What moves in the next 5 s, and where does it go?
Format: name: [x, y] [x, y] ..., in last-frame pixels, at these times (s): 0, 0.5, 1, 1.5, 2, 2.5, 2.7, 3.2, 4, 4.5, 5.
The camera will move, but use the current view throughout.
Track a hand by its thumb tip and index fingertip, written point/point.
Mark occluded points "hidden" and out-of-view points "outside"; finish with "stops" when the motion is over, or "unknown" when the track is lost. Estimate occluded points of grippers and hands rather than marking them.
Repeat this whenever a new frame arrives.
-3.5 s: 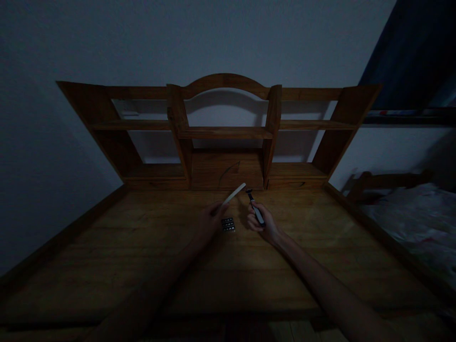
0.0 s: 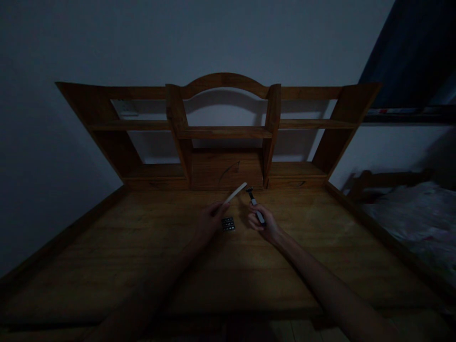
pale toothbrush with dark bristles: [231, 197] [231, 197] [231, 198] [232, 199] [225, 195] [232, 199] [229, 200] [224, 194] [237, 204] [227, 197] [230, 198]
black and silver razor handle: [256, 209] [257, 208] [263, 205] [256, 210] [256, 211] [254, 203] [254, 201] [257, 198] [258, 202] stops
right hand: [252, 207]/[257, 213] [253, 206]/[257, 213] [256, 202]/[260, 208] [251, 207]/[258, 215] [249, 209]/[255, 214] [249, 208]/[249, 210] [251, 207]/[251, 208] [250, 205]/[251, 201] [255, 204]/[253, 202] [251, 207]/[254, 210] [251, 207]/[252, 210]

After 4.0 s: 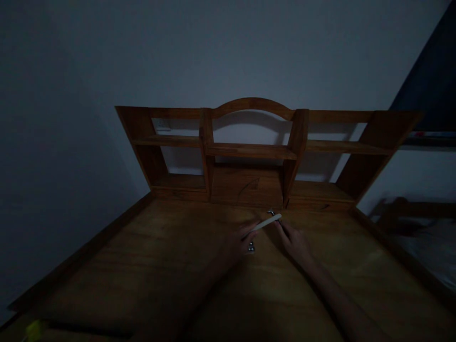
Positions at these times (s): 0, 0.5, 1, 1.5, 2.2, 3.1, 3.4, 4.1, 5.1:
pale toothbrush with dark bristles: [261, 225] [251, 217] [253, 219] [254, 221] [251, 217] [252, 219] [252, 220] [251, 216] [254, 219]
left hand: [256, 233]/[260, 222] [247, 223]/[251, 217] [248, 221]/[252, 220] [250, 223]/[252, 221] [248, 220]/[252, 222] [248, 222]/[251, 228] [248, 222]/[251, 229] [247, 222]/[248, 220] [249, 225]/[251, 224]
right hand: [278, 227]/[275, 224] [274, 230]/[276, 233] [275, 230]/[274, 233] [275, 231]/[273, 231] [278, 229]/[278, 232] [276, 230]/[277, 235] [273, 233]/[275, 237] [278, 231]/[279, 234] [277, 231]/[278, 234]

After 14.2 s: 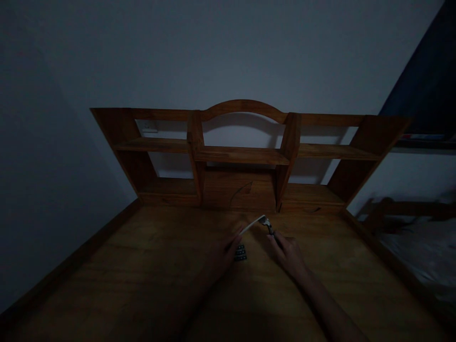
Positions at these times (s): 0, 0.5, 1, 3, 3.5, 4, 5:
pale toothbrush with dark bristles: [246, 229] [246, 230] [249, 230] hidden [206, 252] stops
razor blade cartridge: [241, 253] [241, 253] [241, 253] [241, 253] [241, 253] [241, 253] [249, 233]
right hand: [270, 239]/[268, 239] [271, 239]/[267, 238] [271, 238]/[268, 239] [275, 234]/[268, 228] stops

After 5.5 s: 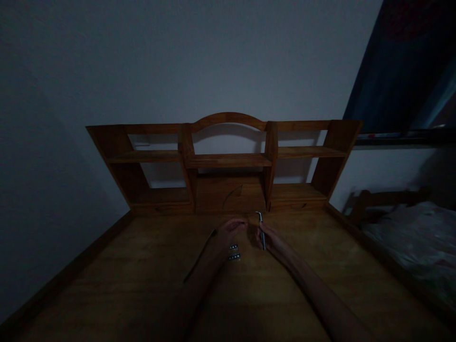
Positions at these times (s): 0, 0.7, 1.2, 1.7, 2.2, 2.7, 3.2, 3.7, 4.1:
left hand: [244, 227]/[244, 224] [239, 226]/[243, 228] [248, 233]/[249, 230] stops
right hand: [262, 224]/[258, 235] [264, 223]/[260, 237] [257, 237]/[262, 243] stops

